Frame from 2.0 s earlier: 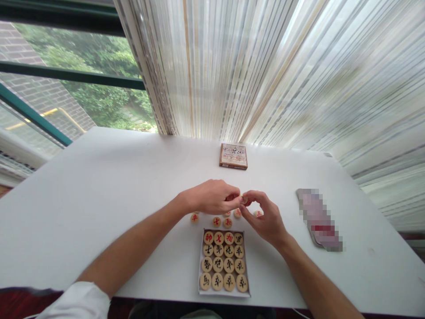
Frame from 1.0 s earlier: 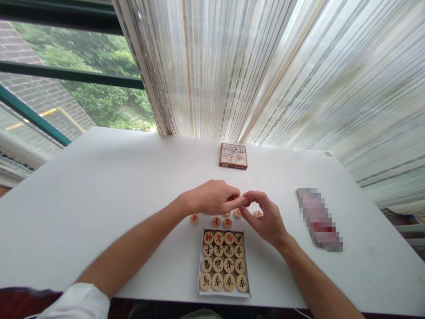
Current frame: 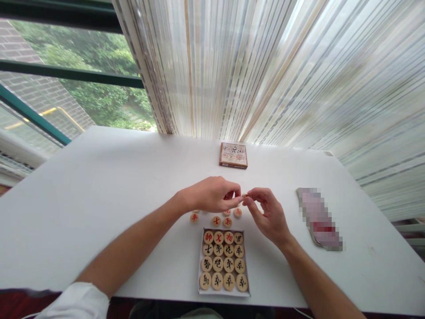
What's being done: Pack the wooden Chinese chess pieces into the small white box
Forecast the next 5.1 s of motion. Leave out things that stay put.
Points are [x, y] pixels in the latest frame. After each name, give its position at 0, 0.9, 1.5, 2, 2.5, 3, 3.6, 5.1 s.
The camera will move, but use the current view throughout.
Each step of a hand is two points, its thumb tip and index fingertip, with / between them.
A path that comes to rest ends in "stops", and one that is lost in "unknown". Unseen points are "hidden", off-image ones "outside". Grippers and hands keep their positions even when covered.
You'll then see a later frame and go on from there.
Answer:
round wooden chess piece with red character: [244, 198] [243, 200] [243, 198] [245, 201] [247, 199] [244, 198] [250, 221] [249, 238]
left hand: [242, 200]/[236, 205] [241, 199]/[239, 200] [238, 194]/[235, 196] [235, 190]/[232, 193] [240, 191]/[237, 194] [225, 208]/[226, 208] [222, 249]/[221, 234] [205, 245]/[205, 242]
right hand: [247, 200]/[249, 195] [248, 200]/[244, 194] [246, 201]/[246, 193] [248, 198]/[247, 196] [249, 196]/[247, 193] [248, 195]/[246, 189] [251, 229]/[248, 215] [251, 239]/[249, 236]

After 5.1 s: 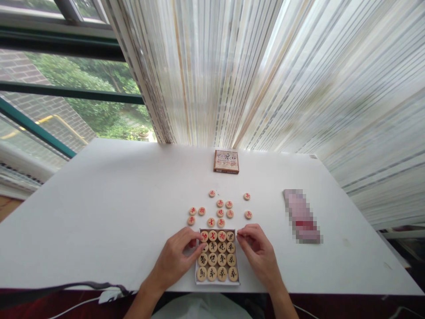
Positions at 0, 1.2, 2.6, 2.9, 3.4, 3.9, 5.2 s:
round wooden chess piece with red character: [240, 236] [233, 237] stops
left hand: [202, 243]/[201, 242] [204, 245]/[202, 243] [203, 245]/[203, 243] [204, 244]/[203, 243] [206, 249]/[211, 245] stops
right hand: [241, 237]/[239, 234] [235, 237]/[233, 237] [232, 243]/[229, 240] [232, 243]/[229, 239] [227, 243]/[225, 236] [227, 241]/[225, 234] [233, 241]/[228, 235]

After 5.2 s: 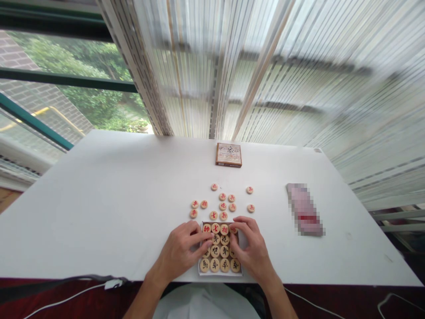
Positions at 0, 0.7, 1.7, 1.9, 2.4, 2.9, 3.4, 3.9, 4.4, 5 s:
left hand: [209, 241]/[213, 236] [208, 241]/[213, 237] [208, 241]/[212, 238] [207, 241]/[211, 239] [201, 233]/[203, 228] stops
right hand: [235, 234]/[230, 228] [231, 234]/[228, 226] [235, 235]/[229, 226] [235, 232]/[231, 224] [245, 212]/[231, 204] [247, 213]/[235, 205] [245, 215]/[234, 207] [237, 231]/[233, 219] [234, 234]/[231, 222] [227, 234]/[227, 221]

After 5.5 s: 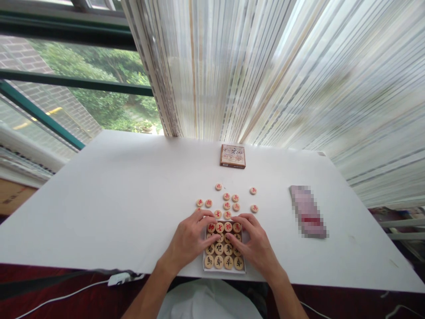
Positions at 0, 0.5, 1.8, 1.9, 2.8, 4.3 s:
round wooden chess piece with red character: [218, 214] [218, 214] [218, 214] [218, 214] [218, 209] [219, 206]
left hand: [216, 234]/[216, 225] [219, 232]/[218, 223] [216, 220]/[218, 215] [215, 214]/[218, 210] [219, 212]/[221, 210] [219, 207]/[222, 203]
right hand: [231, 233]/[231, 219] [233, 233]/[232, 220] [236, 230]/[235, 221] [239, 229]/[236, 221] [243, 227]/[239, 221] [244, 227]/[240, 220]

